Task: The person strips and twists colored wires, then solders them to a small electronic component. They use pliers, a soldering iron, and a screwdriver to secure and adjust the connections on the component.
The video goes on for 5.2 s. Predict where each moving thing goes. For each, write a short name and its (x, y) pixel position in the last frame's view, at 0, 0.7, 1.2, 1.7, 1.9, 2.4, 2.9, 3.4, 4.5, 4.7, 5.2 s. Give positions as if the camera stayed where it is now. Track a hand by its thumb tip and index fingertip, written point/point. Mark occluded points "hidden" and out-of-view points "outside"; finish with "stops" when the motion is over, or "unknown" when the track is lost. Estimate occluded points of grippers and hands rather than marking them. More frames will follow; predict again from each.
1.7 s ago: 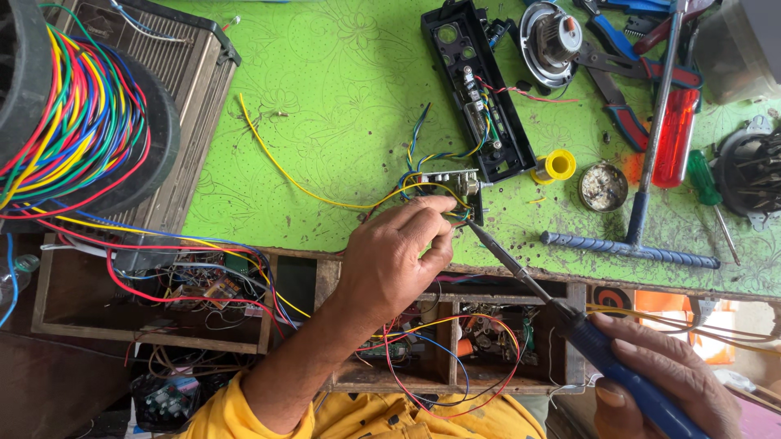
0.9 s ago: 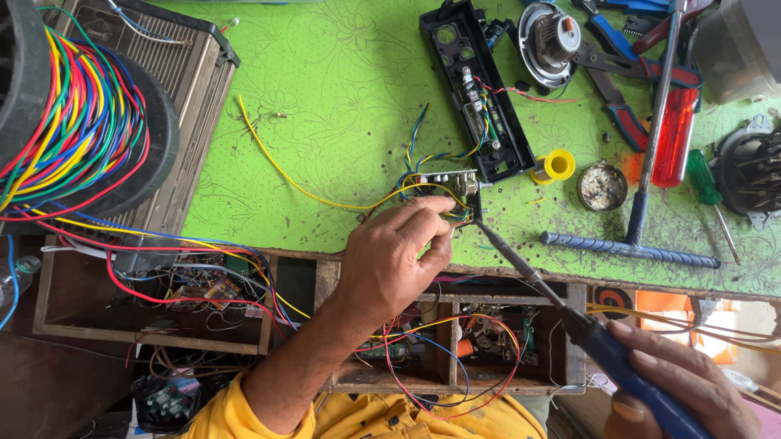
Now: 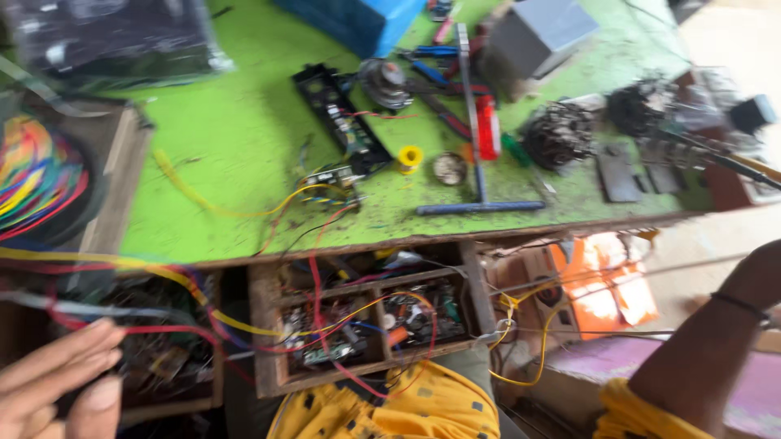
small green circuit board: (332, 183) (327, 186) (303, 181) (298, 179) (298, 179) (305, 172) (312, 173) (324, 171) (288, 170) (292, 182) (328, 207)
black plastic stereo faceplate: (342, 118) (342, 118) (342, 118) (342, 118) (342, 118) (342, 118) (342, 118) (342, 118) (320, 133) stops
red, yellow and black wire bunch: (275, 213) (331, 192) (338, 218) hidden hidden hidden hidden hidden (310, 209) (322, 217) (334, 235)
left hand: (132, 340)/(123, 322) (324, 222)/(299, 173) (327, 243)/(317, 235) (324, 220)/(306, 179) (320, 202)/(307, 176) (335, 197)/(319, 180) (335, 202)/(320, 185) (335, 203)/(317, 192) (328, 229)/(278, 188) (318, 239)/(279, 170) (352, 249)/(301, 171)
right hand: (712, 246)/(742, 217) (363, 221)/(365, 182) (355, 189)/(356, 181) (342, 203)/(339, 181) (333, 204)/(331, 185) (347, 193)/(346, 180) (369, 196)/(362, 183) (387, 200)/(381, 186) (350, 197)/(344, 192) (361, 207)/(350, 203) (370, 237)/(359, 226)

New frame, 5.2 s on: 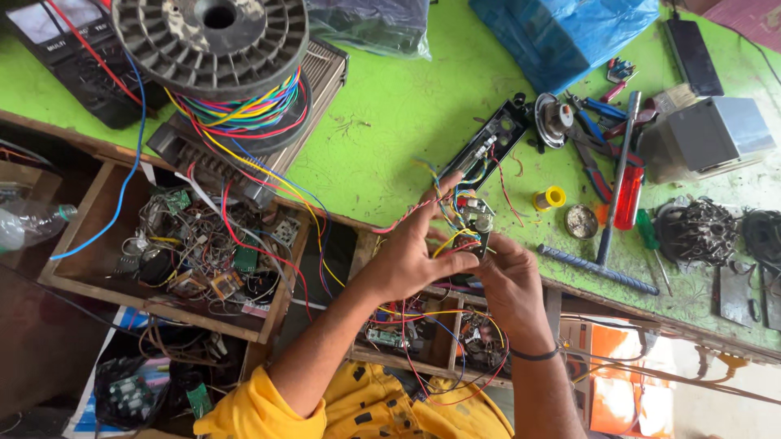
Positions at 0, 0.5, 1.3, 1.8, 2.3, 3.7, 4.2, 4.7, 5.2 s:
small green circuit board: (473, 217) (455, 216) (442, 216) (475, 226) (448, 200) (433, 203) (436, 197) (441, 177) (478, 197)
T-handle socket wrench: (616, 189) (616, 189) (613, 197) (628, 205) (710, 263) (544, 322) (562, 316) (545, 319) (539, 317)
red, yellow and black wire bunch: (451, 241) (429, 228) (414, 228) (452, 242) (412, 239) (395, 233) (399, 231) (403, 216) (446, 211)
left hand: (472, 263)/(455, 173) (457, 243)/(440, 176) (440, 249)/(430, 182) (474, 257)/(463, 187) (444, 230)/(444, 170) (428, 237)/(430, 177) (428, 229)/(431, 176) (437, 213)/(442, 188) (462, 242)/(469, 219)
right hand: (474, 255)/(468, 241) (465, 256)/(465, 247) (586, 283)/(591, 258) (624, 278)/(646, 287) (739, 348)/(744, 349) (644, 343)/(622, 335) (647, 344)/(640, 330) (602, 366)/(616, 356) (561, 351)/(581, 342)

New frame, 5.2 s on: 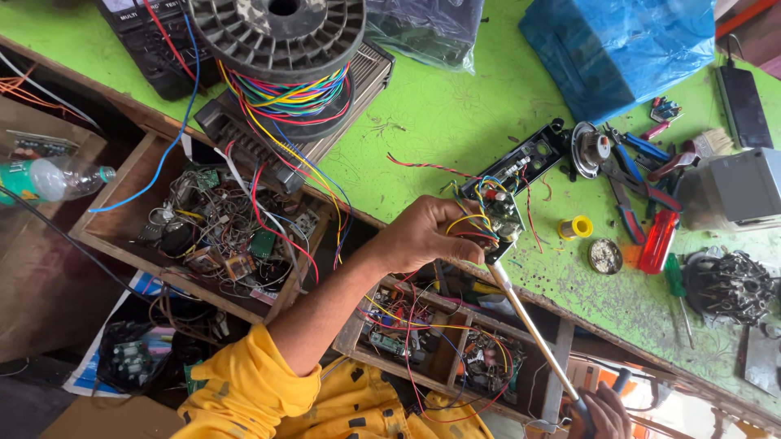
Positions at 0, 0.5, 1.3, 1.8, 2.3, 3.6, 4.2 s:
small green circuit board: (500, 217) (485, 204) (467, 201) (463, 199) (475, 204) (486, 230) (468, 241)
T-handle socket wrench: (545, 350) (531, 345) (523, 352) (508, 352) (652, 318) (687, 241) (687, 241)
red, yellow and black wire bunch: (466, 226) (443, 217) (423, 226) (421, 218) (448, 221) (495, 263) (484, 275)
left hand: (477, 260)/(488, 238) (465, 241)/(480, 223) (448, 223)/(463, 211) (444, 224)/(458, 210) (475, 244)/(481, 210) (459, 240)/(469, 212) (454, 270)/(445, 270)
right hand: (565, 389)/(587, 384) (559, 394)/(575, 384) (567, 432)/(582, 417) (574, 431)/outside (656, 422)/(669, 424) (500, 272)/(501, 259) (511, 258)/(497, 253)

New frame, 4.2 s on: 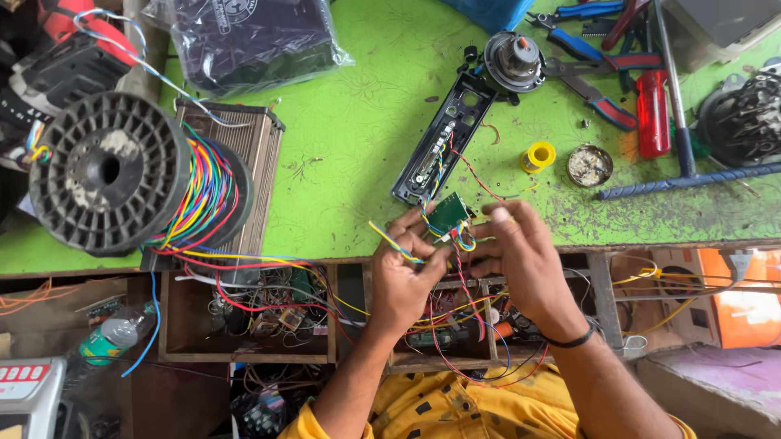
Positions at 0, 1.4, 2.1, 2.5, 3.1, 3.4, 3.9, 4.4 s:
small green circuit board: (447, 217) (440, 221) (430, 202) (442, 199) hidden hidden hidden hidden
red, yellow and black wire bunch: (480, 240) (456, 249) (472, 225) (468, 221) (479, 224) (489, 224) (502, 226) (497, 219)
left hand: (447, 251)/(438, 257) (450, 254)/(442, 209) (439, 231)/(433, 202) (464, 237)/(445, 201) (470, 225)/(469, 220) (475, 214)/(477, 212) (466, 209)/(484, 207) (468, 205)/(479, 203)
right hand: (496, 213)/(484, 210) (464, 239)/(464, 216) (470, 237)/(474, 199) (479, 224)/(470, 242) (485, 239)/(485, 242) (499, 228)/(489, 240) (503, 218)/(498, 240) (509, 217)/(504, 235)

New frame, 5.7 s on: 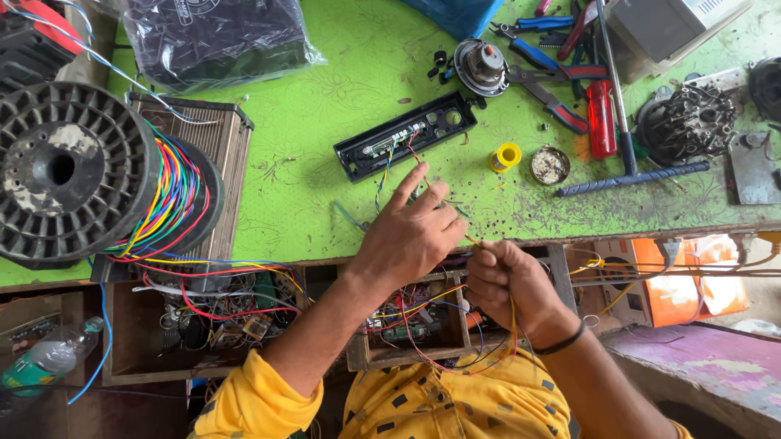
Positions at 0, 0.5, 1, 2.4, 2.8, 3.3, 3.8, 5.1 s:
small green circuit board: (421, 195) (422, 192) (422, 194) hidden (399, 195) stops
red, yellow and black wire bunch: (476, 243) (470, 242) (462, 240) (477, 244) (483, 253) (486, 265) stops
left hand: (455, 224)/(451, 224) (459, 236)/(453, 236) (446, 219)/(440, 219) (460, 229)/(448, 232) (468, 240)/(459, 248) (476, 251)/(478, 243) (464, 244)/(452, 249) (470, 265)/(465, 264)
right hand: (483, 242)/(491, 266) (477, 244)/(473, 257) (479, 245)/(476, 262) (493, 245)/(496, 266) (496, 252)/(489, 271) (500, 258)/(498, 282) (494, 270)/(495, 291) (487, 271)/(484, 277)

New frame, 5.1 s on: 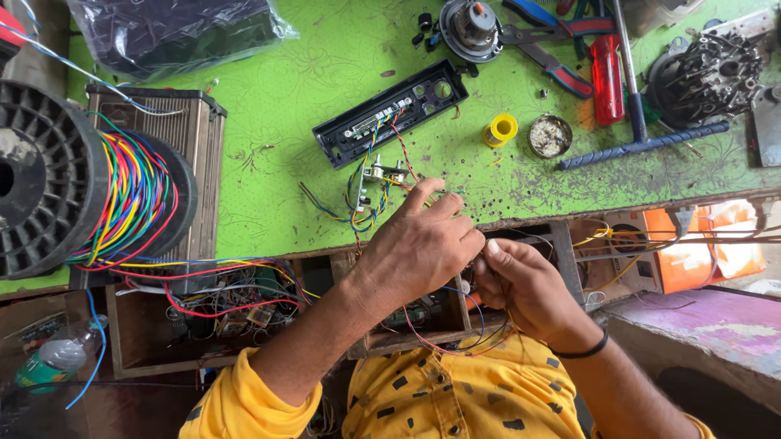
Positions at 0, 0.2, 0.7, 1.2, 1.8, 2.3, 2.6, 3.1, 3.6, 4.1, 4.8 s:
small green circuit board: (373, 182) (373, 182) (373, 182) (373, 182) (373, 182) (373, 182) (373, 182) (373, 182) (373, 182) (347, 180) (356, 177)
red, yellow and black wire bunch: (483, 250) (481, 250) (482, 250) (474, 249) (485, 246) (492, 248) (477, 246) (473, 249) (467, 255) (456, 244) (467, 260)
left hand: (466, 247)/(461, 246) (459, 244)/(456, 243) (468, 252)/(466, 251) (454, 230)/(440, 236) (459, 245)/(458, 244) (464, 248)/(476, 235) (460, 242)/(454, 244) (454, 246)/(454, 242) (448, 256)/(455, 243) (426, 213)/(422, 207) (456, 254)/(453, 251)
right hand: (486, 251)/(483, 258) (490, 255)/(498, 262) (490, 245)/(487, 274) (491, 246)/(498, 275) (497, 257)/(509, 265) (493, 243)/(498, 268) (481, 263)/(484, 268) (483, 259)/(481, 267) (477, 256)/(472, 276) (488, 260)/(490, 290) (475, 273)/(476, 272)

